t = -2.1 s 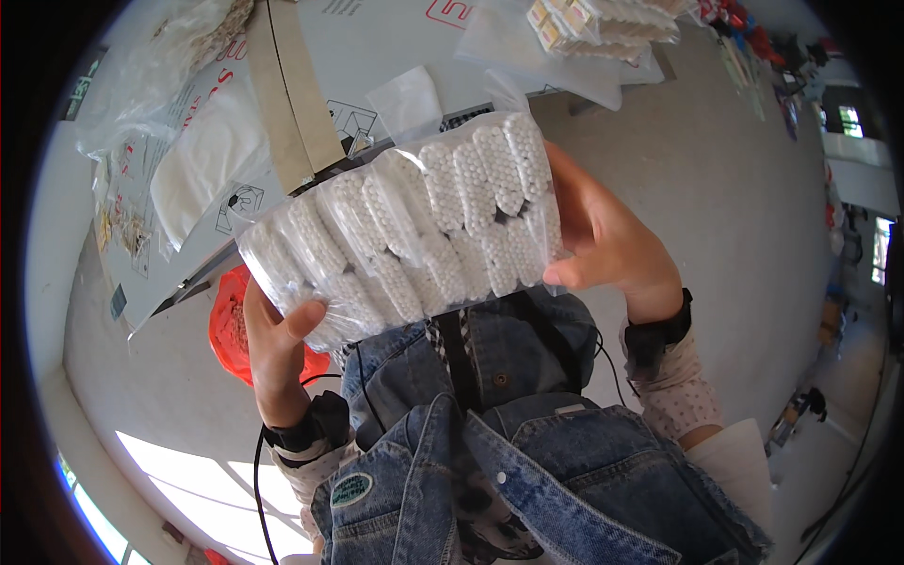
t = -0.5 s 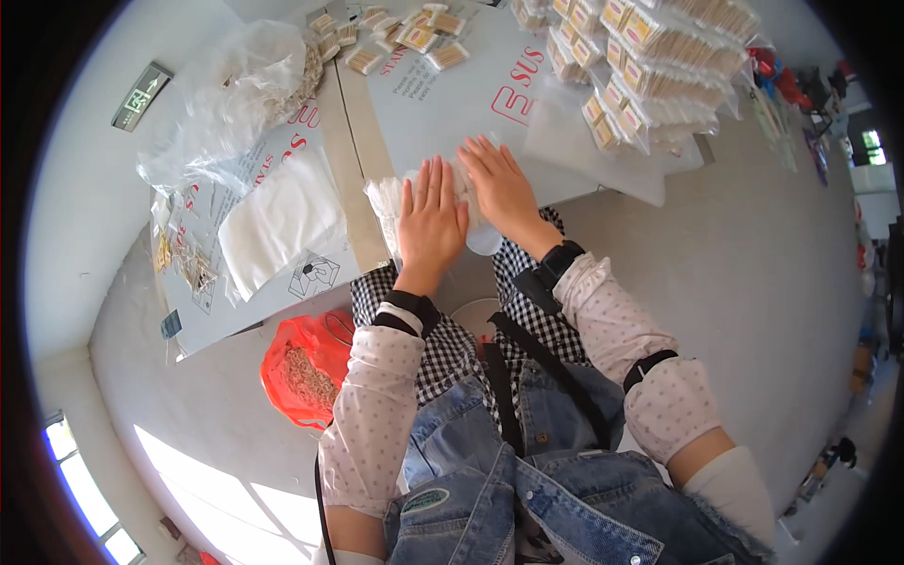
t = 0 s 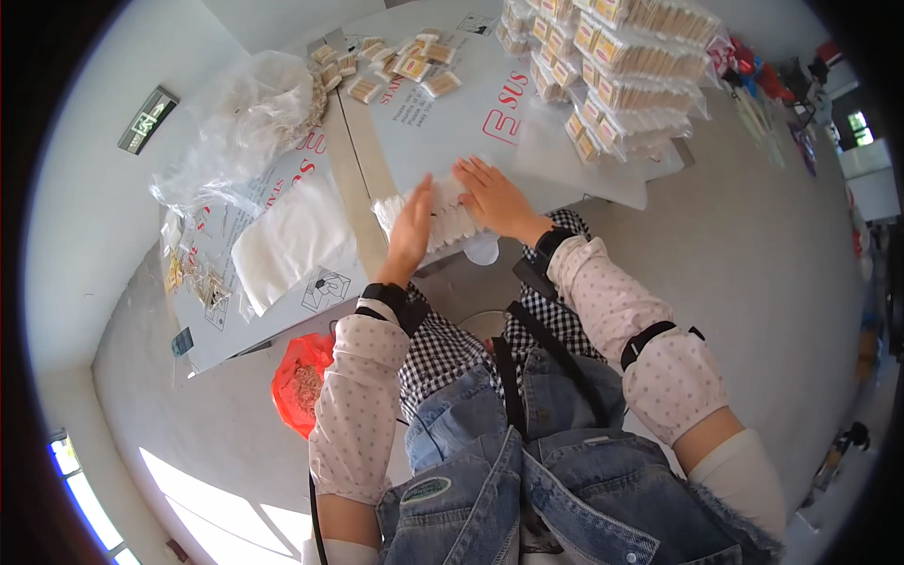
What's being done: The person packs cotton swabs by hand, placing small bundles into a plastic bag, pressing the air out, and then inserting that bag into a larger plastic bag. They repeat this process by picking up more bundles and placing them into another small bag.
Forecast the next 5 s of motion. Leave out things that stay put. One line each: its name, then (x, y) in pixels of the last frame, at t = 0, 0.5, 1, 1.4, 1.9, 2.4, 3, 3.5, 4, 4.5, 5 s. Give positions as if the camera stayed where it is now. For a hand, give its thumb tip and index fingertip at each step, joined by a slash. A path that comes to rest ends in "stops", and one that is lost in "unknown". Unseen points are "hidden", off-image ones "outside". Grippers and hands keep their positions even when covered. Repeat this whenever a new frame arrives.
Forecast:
clear bag filled with white swab packs: (435, 216) (435, 218) (434, 217) (443, 213) (473, 120) (498, 111) stops
clear zip bag: hidden hidden hidden hidden hidden hidden (293, 246) (306, 222) (446, 235) (548, 222) (554, 239)
clear zip bag: hidden hidden hidden hidden hidden hidden hidden (316, 225) (397, 266) (447, 256) (384, 252)
left hand: (430, 196)/(427, 178) (384, 229)/(354, 213) (397, 225)/(368, 196) (398, 224)/(360, 211) (439, 162)/(434, 152) (421, 248)/(428, 234) (322, 265)/(306, 264) (307, 242)/(305, 248) (412, 285)/(405, 272) (441, 255)/(421, 242) (395, 230)/(385, 224)
right hand: (462, 197)/(457, 167) (475, 201)/(479, 162) (468, 193)/(480, 156) (470, 196)/(489, 164) (517, 126)/(532, 109) (511, 245)/(505, 228) (444, 315)/(431, 304) (442, 307)/(434, 290) (472, 246)/(458, 240) (609, 239)/(593, 232) (609, 256)/(589, 244)

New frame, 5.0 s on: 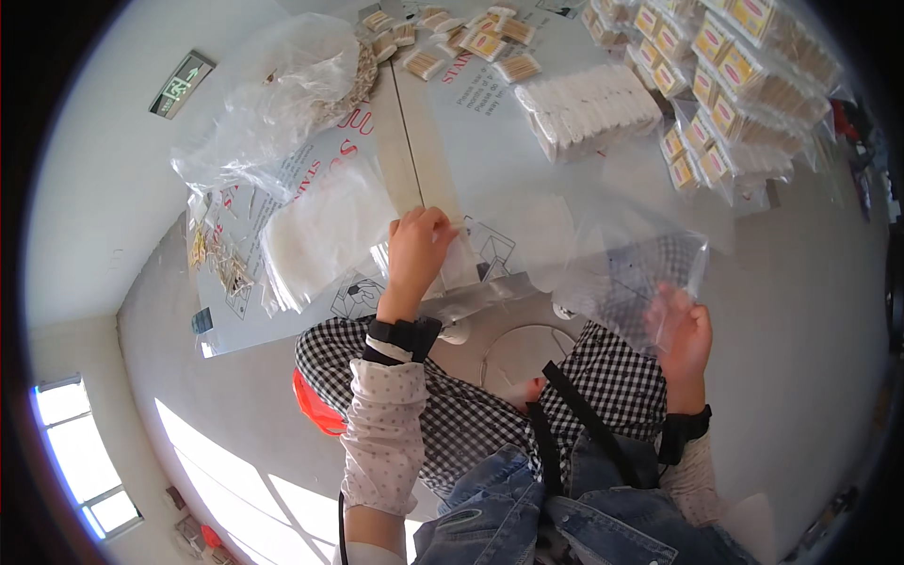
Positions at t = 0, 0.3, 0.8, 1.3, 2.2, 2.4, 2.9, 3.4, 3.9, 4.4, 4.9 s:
clear zip bag: (633, 275) (631, 260) (546, 322) (587, 307) (533, 342) (514, 350) (501, 332) (496, 291) (448, 275) (443, 292) (440, 247)
clear zip bag: (431, 254) (343, 223) (333, 232) stops
left hand: (446, 234)/(435, 226) (295, 200)/(295, 193) (477, 287)/(521, 280) (499, 312)/(509, 312) (530, 343)/(529, 347) (530, 340)/(527, 345) (527, 326)/(521, 326) (468, 294)/(459, 301) (473, 300)/(456, 303) (511, 353)/(483, 358) (505, 336)/(475, 329)
right hand: (688, 305)/(669, 288) (693, 307)/(677, 291) (647, 333)/(597, 343) (681, 312)/(663, 294) (522, 369)/(542, 348) (533, 352)/(545, 342) (532, 314)/(539, 317) (572, 263)/(559, 254) (488, 305)/(478, 299) (463, 300)/(472, 220) (459, 282)/(468, 215)

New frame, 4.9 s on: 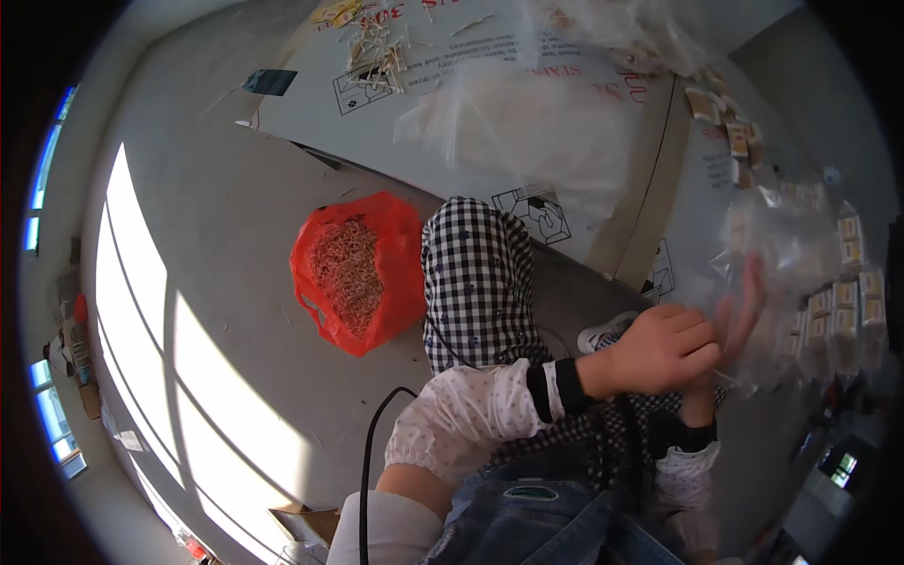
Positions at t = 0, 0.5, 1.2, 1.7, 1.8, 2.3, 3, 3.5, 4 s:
clear zip bag: (763, 290) (703, 288) (800, 336) (687, 270) (695, 274) (666, 210) (633, 223) stops
small cotton swab pack: hidden hidden hidden hidden hidden (686, 37) (686, 37) (682, 35) (680, 77)
left hand: (698, 360)/(699, 343) (695, 389)/(699, 372) (687, 389)/(689, 375) (669, 326)/(669, 320) (665, 315)/(667, 297) (648, 242)/(678, 204) (622, 243)/(624, 204) stops
right hand: (723, 307)/(756, 276) (729, 267)/(729, 245) (796, 305)/(830, 278) (668, 332)/(680, 296) (653, 360)/(677, 314) (681, 272)/(687, 244) (719, 125)/(730, 114) (666, 46)/(674, 31) (682, 104)/(674, 85)

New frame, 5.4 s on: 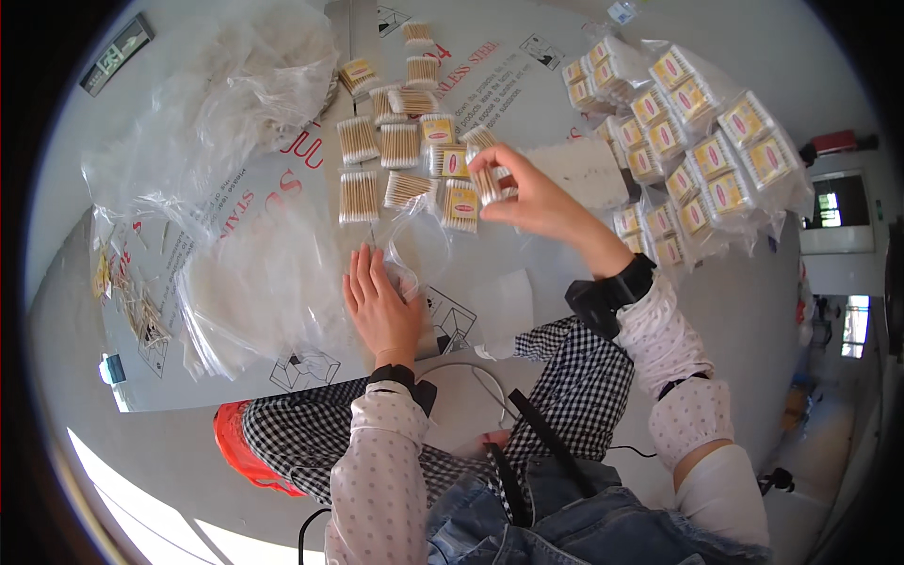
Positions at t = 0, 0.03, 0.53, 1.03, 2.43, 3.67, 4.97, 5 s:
clear zip bag: (410, 261) (407, 260) (397, 278) (409, 294) (473, 360) (470, 376) (496, 324) (488, 326)
small cotton swab pack: (489, 181) (486, 200) (473, 267) (436, 302) (457, 277) (436, 322) (452, 288) (445, 290)
left hand: (404, 284)/(382, 254) (402, 283)/(381, 254) (384, 316)/(379, 305) (413, 314)/(398, 292) (466, 378)/(462, 376) (444, 353)/(445, 339) (483, 354)/(506, 355) (482, 355)/(504, 356)
right hand: (491, 203)/(482, 163) (490, 220)/(482, 180) (459, 292)/(459, 250) (450, 305)/(427, 278) (455, 294)/(473, 257) (434, 332)/(443, 308) (473, 304)/(448, 272) (471, 306)/(443, 276)

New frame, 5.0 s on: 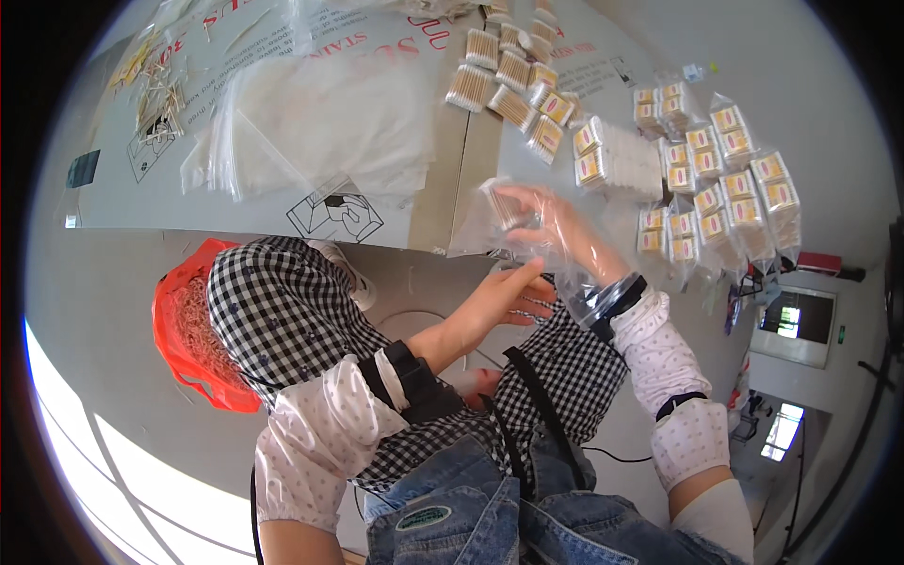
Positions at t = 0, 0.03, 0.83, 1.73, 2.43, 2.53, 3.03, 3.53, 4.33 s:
clear zip bag: (544, 247) (536, 247) (531, 248) (495, 241) (488, 232) (490, 231) (529, 238) (541, 219) (527, 234)
small cotton swab pack: (504, 206) (499, 205) (475, 197) (460, 189) (461, 177) (464, 177) (476, 183) stops
small cotton swab pack: (545, 137) (545, 137) (545, 137) (545, 137) (545, 137) (545, 137) (545, 137) (545, 137) (638, 261)
left hand: (536, 263)/(546, 279) (535, 265)/(543, 280) (524, 260)/(538, 251) (480, 203)/(502, 208) (489, 240)/(503, 238) (496, 245)/(506, 245) (479, 207)/(477, 183) (476, 213)/(485, 189) (473, 206)/(476, 193)
right hand: (518, 229)/(508, 190) (516, 229)/(504, 190) (494, 223)/(469, 189) (463, 202)/(462, 179) (464, 182)/(466, 170) (468, 186)/(471, 175) (483, 196)/(474, 183) (593, 126)/(573, 124) (660, 264)/(642, 226)

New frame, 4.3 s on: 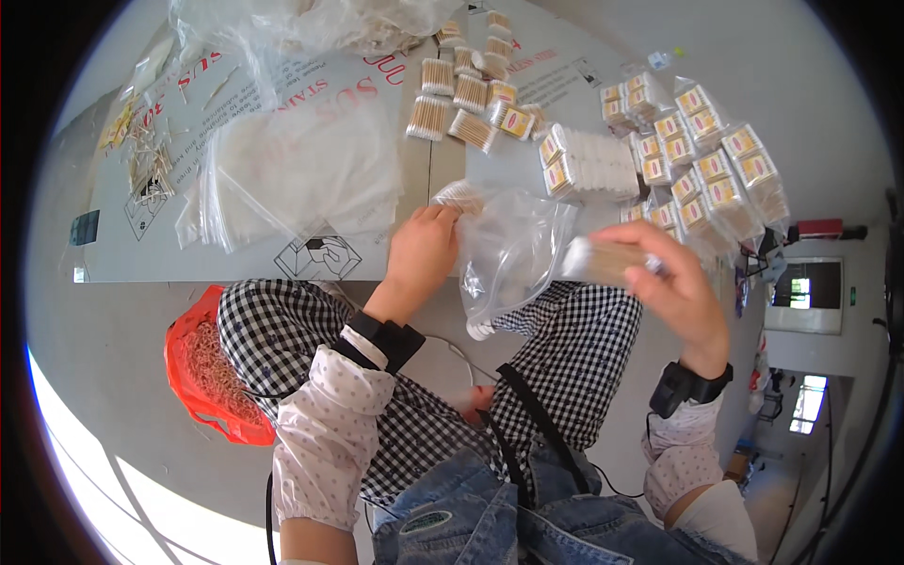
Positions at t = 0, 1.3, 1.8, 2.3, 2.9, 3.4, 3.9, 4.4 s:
clear zip bag: (506, 247) (463, 234) (433, 255) (454, 227) (468, 234) (509, 236) (512, 276) (550, 282)
small cotton swab pack: (455, 201) (409, 212) (370, 249) (410, 194) (436, 199) (452, 203) (464, 278) hidden
small cotton swab pack: (605, 261) (452, 239) (407, 273) (449, 218) (444, 223) (481, 211) (531, 264) (514, 242)
left hand: (451, 226)/(454, 215) (521, 267)/(511, 258) (518, 270)/(504, 260) (520, 268)/(505, 258) (560, 292)/(552, 285) (501, 248)/(496, 257) (552, 335)/(538, 339) (526, 304)/(520, 305)
right hand: (622, 262)/(599, 227) (465, 234)/(452, 212) (418, 266)/(395, 251) (457, 209)/(431, 203) (425, 231)/(439, 211) (472, 174)/(464, 201) (525, 242)/(491, 240) (503, 230)/(504, 222)

